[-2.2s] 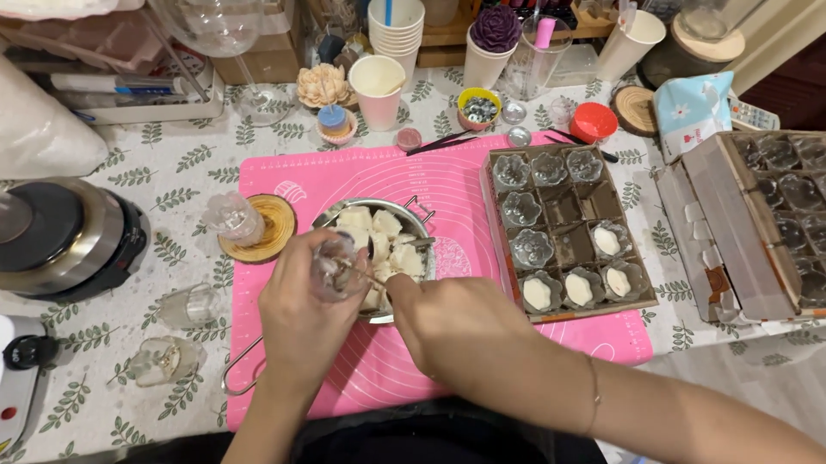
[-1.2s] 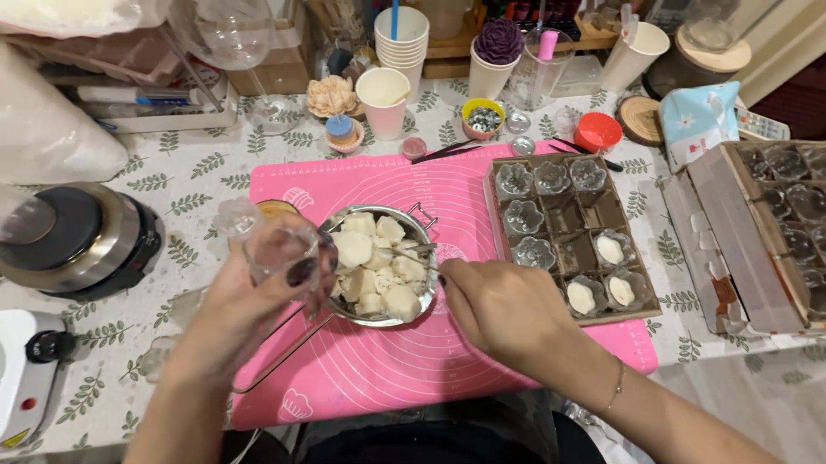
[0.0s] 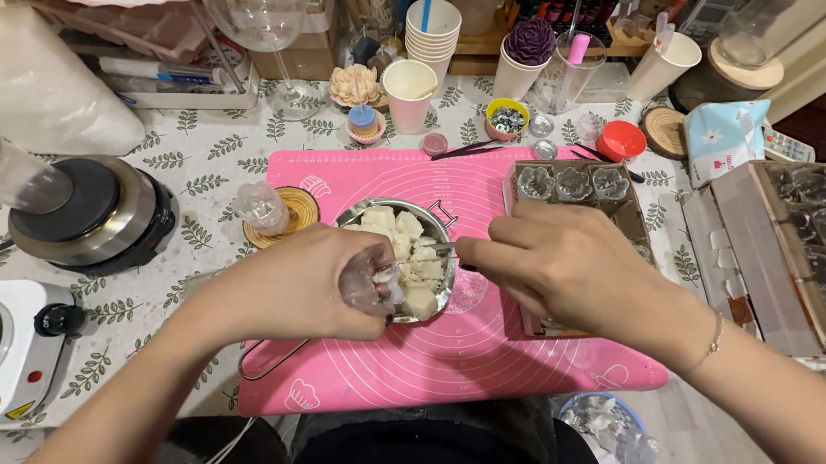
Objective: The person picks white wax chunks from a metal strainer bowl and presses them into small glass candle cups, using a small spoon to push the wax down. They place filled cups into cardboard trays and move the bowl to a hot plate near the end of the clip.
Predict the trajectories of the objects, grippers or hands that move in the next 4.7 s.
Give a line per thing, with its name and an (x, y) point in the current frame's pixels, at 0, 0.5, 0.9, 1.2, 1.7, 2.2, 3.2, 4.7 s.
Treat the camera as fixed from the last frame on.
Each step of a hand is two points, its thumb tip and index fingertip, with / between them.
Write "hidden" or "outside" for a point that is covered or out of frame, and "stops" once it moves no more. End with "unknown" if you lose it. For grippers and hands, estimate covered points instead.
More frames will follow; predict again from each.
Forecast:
small gold spoon with white handle: (448, 247) (439, 256) (445, 246) (445, 258) (444, 248) (473, 288) (480, 284) (484, 307)
empty scalloped glass cup: (370, 282) (371, 276) (369, 260) (371, 260) (356, 234) (301, 265) (182, 228) (247, 195)
empty scalloped glass cup: (223, 285) (223, 285) (223, 285) (223, 285) (223, 285) (223, 285) hidden (202, 271)
left hand: (381, 331)/(382, 282) (377, 316)/(377, 261) (379, 291)/(377, 235) (374, 285)/(378, 232) (352, 253)/(344, 219) (344, 289)/(297, 246) (225, 248)/(164, 192) (217, 301)/(198, 238)
right hand: (494, 273)/(469, 250) (479, 273)/(461, 258) (488, 268)/(482, 254) (475, 279)/(472, 270) (464, 260)/(461, 283) (501, 318)/(488, 295) (502, 314)/(501, 297) (510, 341)/(508, 323)

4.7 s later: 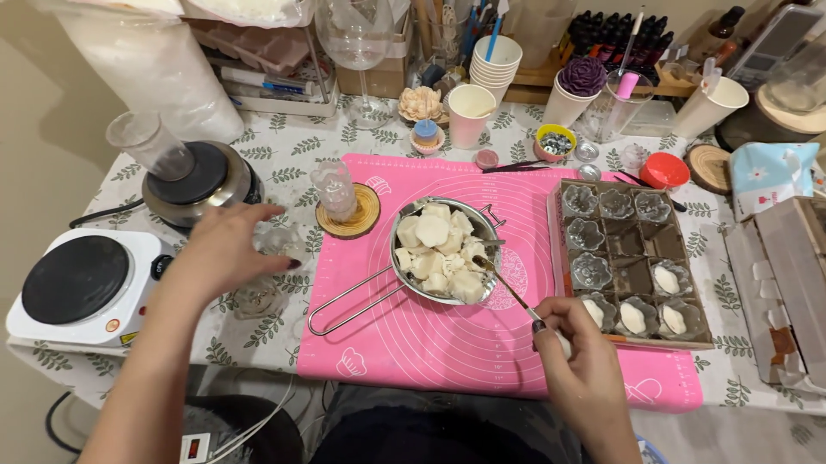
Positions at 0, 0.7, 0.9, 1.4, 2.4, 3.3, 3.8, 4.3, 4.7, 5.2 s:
small gold spoon with white handle: (519, 299) (515, 300) (521, 299) (509, 294) (689, 367) (616, 338) (696, 366) (670, 360) (648, 353) (568, 311)
empty scalloped glass cup: (275, 241) (313, 162) (316, 166) (316, 166) hidden hidden outside (652, 228) (648, 233) (648, 233)
empty scalloped glass cup: (256, 298) (256, 298) (256, 298) (257, 292) (611, 231) stops
left hand: (284, 267)/(276, 213) (311, 189)/(326, 135) (301, 214)/(284, 121) (271, 308)/(260, 272) (610, 226)/(625, 172) unknown
right hand: (541, 332)/(540, 316) (537, 331)/(535, 312) (544, 331)/(542, 311) (528, 321)/(527, 307) (697, 404)/(696, 393) (629, 372)/(632, 361) (697, 403)/(700, 392) (678, 401)/(680, 387) (655, 382)/(655, 370) (585, 350)/(590, 334)

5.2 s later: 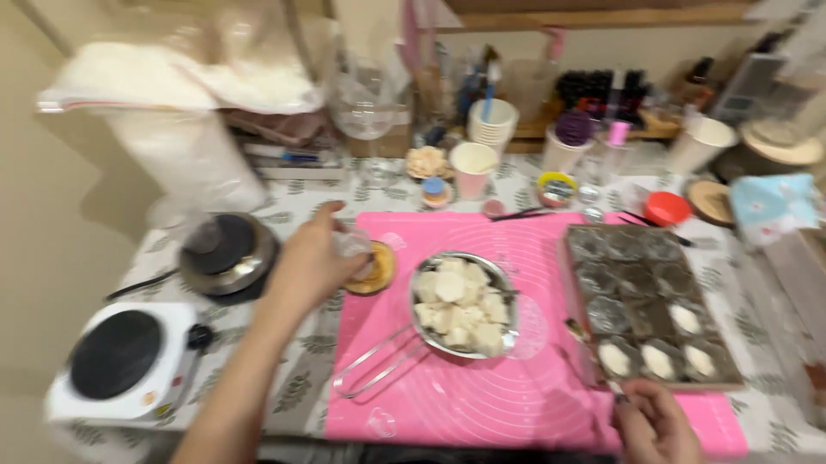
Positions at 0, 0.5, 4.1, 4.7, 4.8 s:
small gold spoon with white handle: (599, 365) (631, 380) (546, 329) stops
empty scalloped glass cup: (351, 245) (474, 220) (669, 322) stops
empty scalloped glass cup: (358, 264) (358, 264) hidden outside outside
cardboard tray full of empty glass cups: (803, 296) (803, 296) outside outside outside
left hand: (367, 258)/(341, 204) (467, 203)/(459, 179) unknown
right hand: (623, 408)/(626, 390) (652, 424)/(655, 408) outside outside outside

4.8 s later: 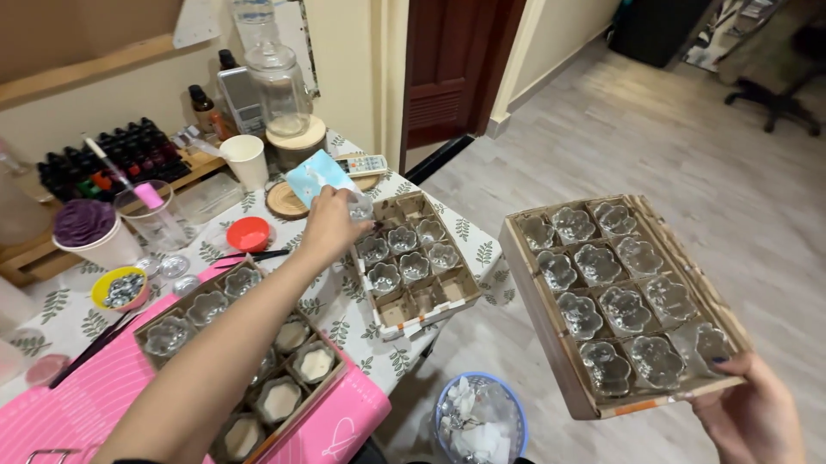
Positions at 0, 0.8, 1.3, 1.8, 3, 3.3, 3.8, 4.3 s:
small gold spoon with white handle: outside outside outside outside (379, 306) (382, 308) (398, 319) (405, 311)
cardboard tray full of empty glass cups: (617, 299) (437, 238) (434, 229) stops
left hand: (371, 225)/(354, 200) (222, 175)/(145, 117) outside outside (309, 341)/(260, 306) (322, 329)/(275, 297) (325, 321)/(280, 281) (312, 327)/(262, 287)
right hand: (725, 366)/(708, 326) (514, 261)/(500, 253) (469, 244)/(491, 230) outside/(176, 457) (391, 334)/(385, 324) (397, 336)/(391, 326) (408, 343)/(402, 333) (413, 340)/(406, 330)

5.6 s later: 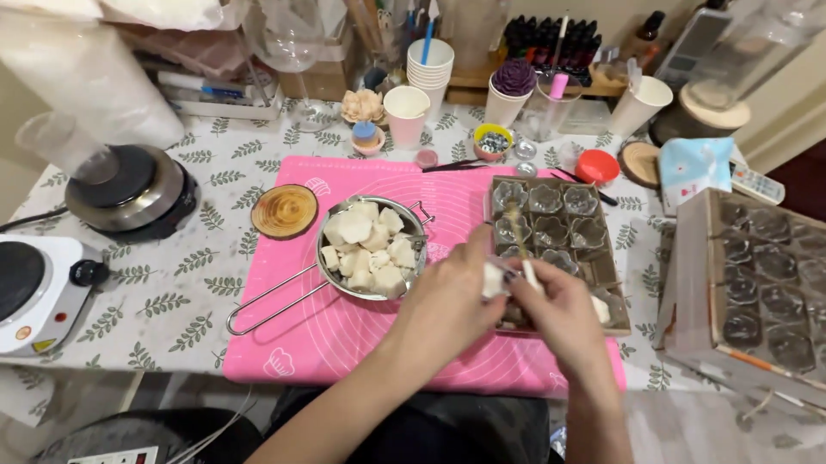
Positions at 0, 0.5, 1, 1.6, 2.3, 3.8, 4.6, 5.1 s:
metal bowl with wire handle and wax chunks: (372, 247) (372, 247) (372, 247) (372, 247) (372, 247) (378, 227) outside outside
small gold spoon with white handle: (523, 251) (480, 241) (437, 227) (407, 185) (375, 168) (520, 228) hidden hidden
scalloped glass cup with white wax: (492, 278) (473, 276) hidden hidden hidden (482, 275) stops
clear plastic beaker: (67, 148) (67, 148) (67, 148) (67, 148) (67, 148) (67, 148) (80, 158) (209, 153)
left hand: (499, 295)/(483, 223) (465, 285)/(451, 237) (320, 307)/(268, 245) (385, 282)/(315, 184) (373, 266)/(349, 198) (316, 288)/(302, 304) outside outside
right hand: (518, 278)/(505, 263) (479, 264)/(482, 262) (435, 249)/(435, 245) (411, 221)/(414, 216) (390, 197)/(402, 182) (505, 249)/(505, 255) (11, 133)/outside (145, 134)/(150, 92)

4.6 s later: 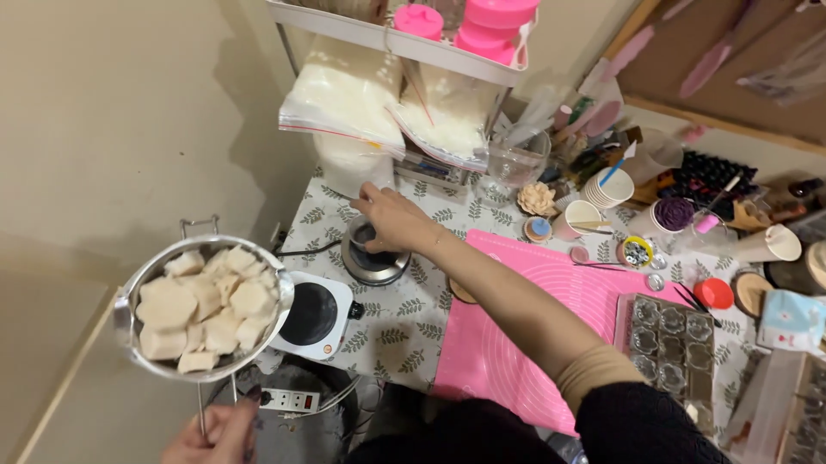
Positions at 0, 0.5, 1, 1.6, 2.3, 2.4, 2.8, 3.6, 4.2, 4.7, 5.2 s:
metal bowl with wire handle and wax chunks: (204, 307) (253, 287) (366, 242) (368, 243) (370, 242) (370, 244) (370, 244) (380, 244) stops
small gold spoon with white handle: hidden hidden hidden (426, 272) (421, 271) (427, 272) (419, 269) (457, 332) (640, 394) (667, 388) (695, 383)
scalloped glass cup with white wax: (608, 381) (608, 381) (608, 381) (608, 381) (608, 381) (608, 381) (608, 381) (608, 381) (608, 381) (608, 381) (590, 354)
clear plastic beaker: (366, 235) (439, 242) (484, 286) stops
left hand: (251, 402)/(246, 423) (283, 376)/(282, 394) (368, 310)/(363, 326) (369, 306)/(364, 320) (367, 305)/(358, 318) (368, 308)/(356, 312) (363, 321)/(349, 311) (375, 323)/(328, 279) (494, 374)/(495, 316) (611, 407)/(615, 365) (623, 374)/(607, 344)
right hand: (369, 244)/(354, 202) (439, 257)/(445, 225) (480, 298)/(503, 278) (410, 291)/(407, 275) (412, 290)/(411, 265) (414, 290)/(411, 268) (411, 287)/(409, 263) (455, 354)/(448, 347) (629, 412)/(612, 402) (688, 456)/(676, 447) (718, 414)/(700, 400)

